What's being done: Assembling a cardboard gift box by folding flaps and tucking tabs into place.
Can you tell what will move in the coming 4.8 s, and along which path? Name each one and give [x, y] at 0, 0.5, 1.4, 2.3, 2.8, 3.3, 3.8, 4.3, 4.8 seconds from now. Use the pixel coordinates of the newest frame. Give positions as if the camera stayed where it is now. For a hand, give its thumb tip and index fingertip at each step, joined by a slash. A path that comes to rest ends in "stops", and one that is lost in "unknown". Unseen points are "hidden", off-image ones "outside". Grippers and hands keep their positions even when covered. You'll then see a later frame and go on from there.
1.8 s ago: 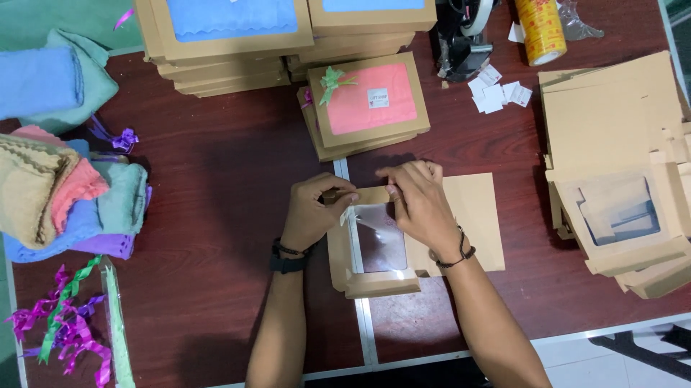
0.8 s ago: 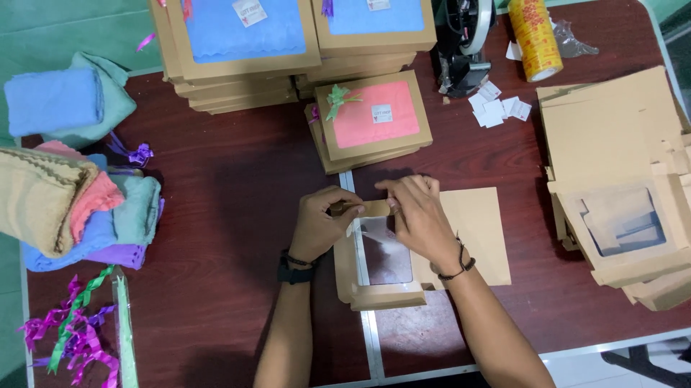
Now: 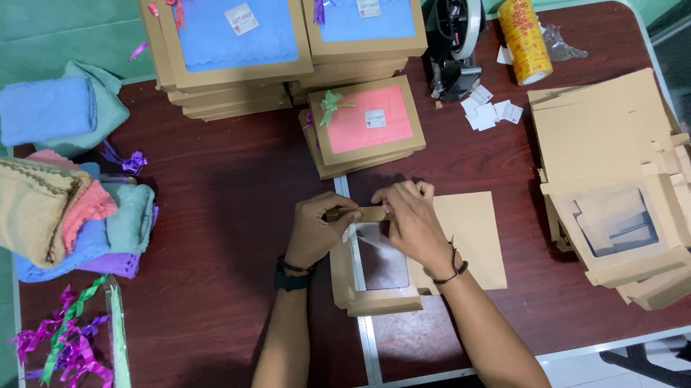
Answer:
left hand: [351, 198]/[362, 199] [359, 209]/[363, 205] [359, 209]/[363, 207] [359, 211]/[363, 211] [361, 211]/[363, 210] [363, 210]/[366, 210] [364, 211]/[366, 213] [366, 211]/[366, 214] [357, 211]/[362, 210]

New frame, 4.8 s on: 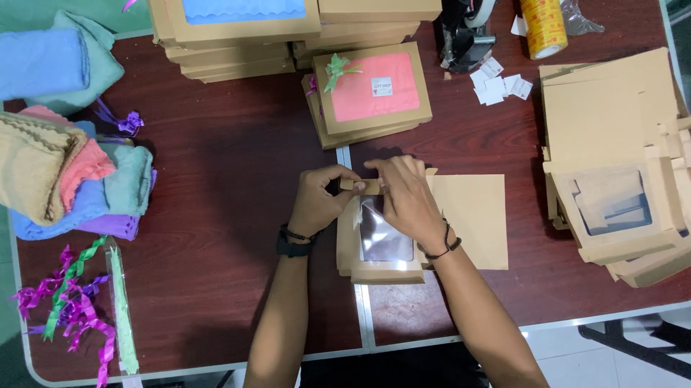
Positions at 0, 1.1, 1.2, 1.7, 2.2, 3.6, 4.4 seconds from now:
left hand: [359, 182]/[365, 180] [356, 183]/[368, 181] [357, 182]/[368, 182] [355, 185]/[370, 181] [353, 185]/[369, 181] [357, 187]/[367, 188] [358, 183]/[354, 200]
right hand: [388, 179]/[367, 168] [391, 182]/[367, 171] [391, 183]/[367, 171] [388, 182]/[367, 173] [389, 187]/[364, 177] [381, 180]/[364, 172] [374, 182]/[362, 177]

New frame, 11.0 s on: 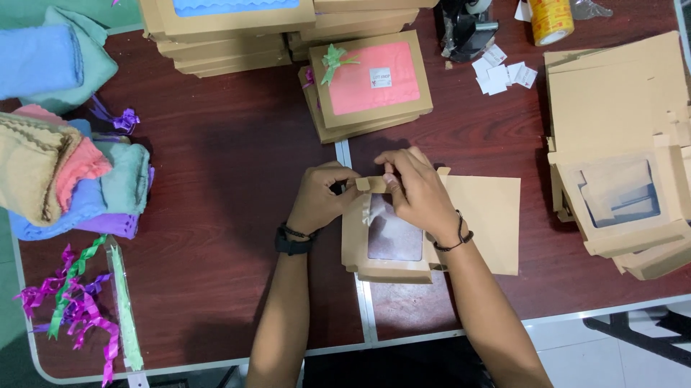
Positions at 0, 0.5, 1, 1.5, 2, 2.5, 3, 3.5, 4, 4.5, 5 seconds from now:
brown cardboard box blank with window: [425, 223] [425, 223] [424, 223] [422, 222] [417, 224] [417, 226] [415, 226] [415, 226] [411, 223] stops
left hand: [358, 181]/[368, 187] [361, 178]/[366, 185] [359, 176]/[366, 184] [362, 174]/[363, 182] [360, 182]/[367, 178] [357, 182]/[370, 180] [358, 175]/[364, 180] [359, 182]/[369, 179] [353, 177]/[365, 178] [351, 171]/[361, 174] [350, 173]/[357, 174]
right hand: [388, 173]/[378, 165] [390, 173]/[382, 173] [392, 172]/[384, 170] [392, 171]/[383, 170] [391, 173]/[384, 173] [395, 175]/[387, 173] [396, 174]/[390, 170] [397, 174]/[395, 178] [400, 173]/[395, 170] [404, 171]/[400, 161] [406, 173]/[401, 161]

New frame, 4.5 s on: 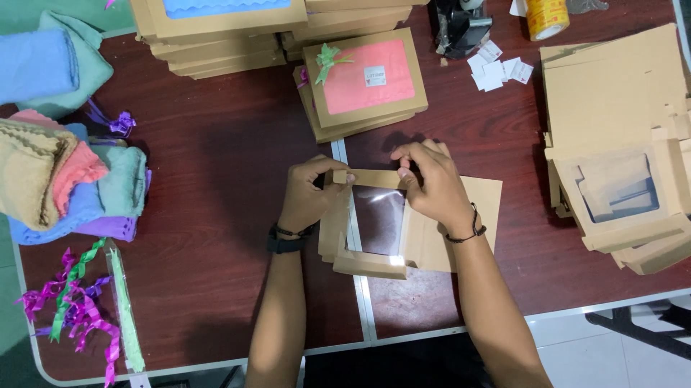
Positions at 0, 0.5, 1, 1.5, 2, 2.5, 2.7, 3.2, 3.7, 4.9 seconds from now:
right hand: [400, 169]/[395, 160] [402, 171]/[397, 160] [404, 168]/[401, 156] [409, 166]/[404, 158] [403, 172]/[401, 153] [406, 168]/[405, 147] [406, 166]/[407, 141] [409, 159]/[404, 146] [409, 158]/[402, 151] [401, 164]/[393, 153]

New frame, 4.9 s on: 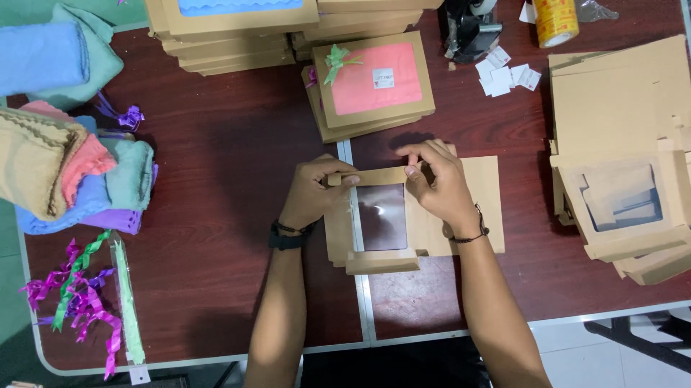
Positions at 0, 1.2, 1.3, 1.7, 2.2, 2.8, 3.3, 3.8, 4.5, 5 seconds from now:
right hand: [406, 168]/[399, 156] [406, 167]/[397, 161] [407, 168]/[398, 163] [400, 169]/[393, 161] [401, 170]/[389, 165] [399, 167]/[386, 162] [399, 168]/[389, 166] [399, 167]/[390, 164] [397, 170]/[387, 154] [396, 171]/[385, 155]

